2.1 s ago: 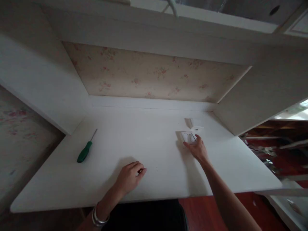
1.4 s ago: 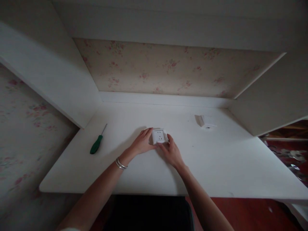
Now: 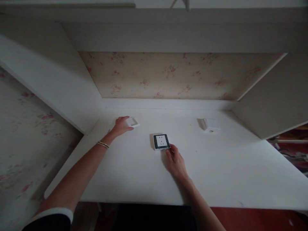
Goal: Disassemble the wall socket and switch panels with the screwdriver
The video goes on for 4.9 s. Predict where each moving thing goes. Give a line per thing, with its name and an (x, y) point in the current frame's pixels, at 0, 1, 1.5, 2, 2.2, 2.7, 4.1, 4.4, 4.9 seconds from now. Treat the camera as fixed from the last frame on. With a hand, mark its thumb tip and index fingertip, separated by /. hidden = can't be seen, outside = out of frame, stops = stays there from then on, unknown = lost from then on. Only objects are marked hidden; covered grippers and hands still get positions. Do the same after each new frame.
green-handled screwdriver: (100, 149) (100, 149) (108, 144) (163, 153) (182, 146) (184, 132) (155, 127) stops
white socket cover frame: (132, 122) (113, 114) stops
left hand: (132, 129)/(129, 117) (111, 127)/(107, 123) (112, 145)/(110, 146) (162, 155)/(164, 152) (159, 151)/(157, 146) (162, 149)/(157, 134) stops
right hand: (168, 152)/(169, 145) (168, 152)/(169, 145) (165, 161)/(164, 158) (168, 161)/(169, 155) (187, 152)/(190, 147) (193, 121)/(185, 127) (150, 118)/(156, 120) (155, 122)/(160, 120) (152, 123)/(161, 120)

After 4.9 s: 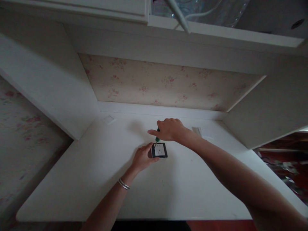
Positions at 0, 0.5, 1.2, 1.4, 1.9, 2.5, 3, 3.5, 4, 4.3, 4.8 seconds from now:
right hand: (151, 132)/(160, 128) (152, 133)/(159, 128) (154, 132)/(159, 130) (157, 138)/(155, 135) (157, 137)/(155, 131) (153, 132)/(152, 131) (154, 141)/(150, 134) (153, 134)/(152, 133) (155, 139)/(152, 133) (155, 141)/(150, 134) (153, 136)/(151, 135)

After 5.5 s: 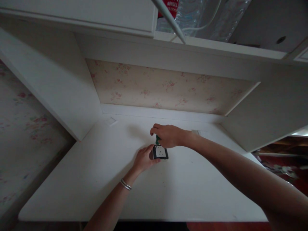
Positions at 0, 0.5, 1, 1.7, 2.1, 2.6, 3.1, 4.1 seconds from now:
green-handled screwdriver: (158, 140) (157, 138) (159, 140) (158, 141) (158, 140) (172, 140) stops
right hand: (158, 140)/(152, 136) (154, 140)/(155, 135) (159, 141)/(154, 138) (157, 140)/(153, 137) (162, 141)/(156, 140) (173, 138)/(171, 137) (169, 137)/(172, 136) (170, 139)/(169, 136)

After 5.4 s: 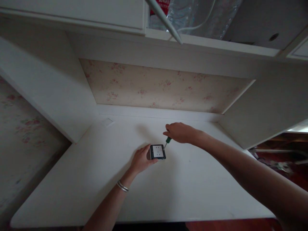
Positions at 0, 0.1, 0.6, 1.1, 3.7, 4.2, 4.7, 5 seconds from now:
right hand: (165, 133)/(168, 132) (166, 137)/(165, 137) (165, 136)/(161, 135) (167, 137)/(161, 135) (166, 141)/(162, 134) (165, 138)/(166, 135) (167, 141)/(163, 135) (166, 139)/(162, 135)

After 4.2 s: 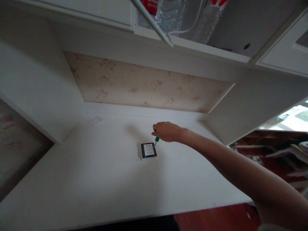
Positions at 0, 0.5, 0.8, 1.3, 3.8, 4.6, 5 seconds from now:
green-handled screwdriver: (157, 139) (156, 136) (157, 136) (158, 138) (164, 138) (167, 128) (171, 148)
right hand: (155, 135)/(156, 132) (157, 138)/(153, 132) (156, 136)/(152, 133) (155, 134)/(155, 132) (157, 138)/(157, 134) (169, 128)/(166, 127) (173, 151)/(171, 148)

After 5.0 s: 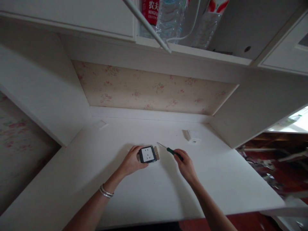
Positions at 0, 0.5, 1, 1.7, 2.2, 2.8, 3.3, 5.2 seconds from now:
green-handled screwdriver: (172, 152) (164, 161) (159, 152) stops
left hand: (146, 164)/(146, 147) (147, 165)/(147, 147) (148, 167)/(145, 148) (141, 158)/(143, 156) (141, 158)/(142, 156) (141, 160)/(142, 157) (141, 162)/(141, 161) unknown
right hand: (176, 154)/(173, 151) (166, 161)/(164, 158) (156, 158)/(154, 153) (156, 159)/(155, 155) (156, 160)/(154, 155) (155, 161)/(154, 154) (151, 162)/(151, 160) (147, 185)/(145, 185)

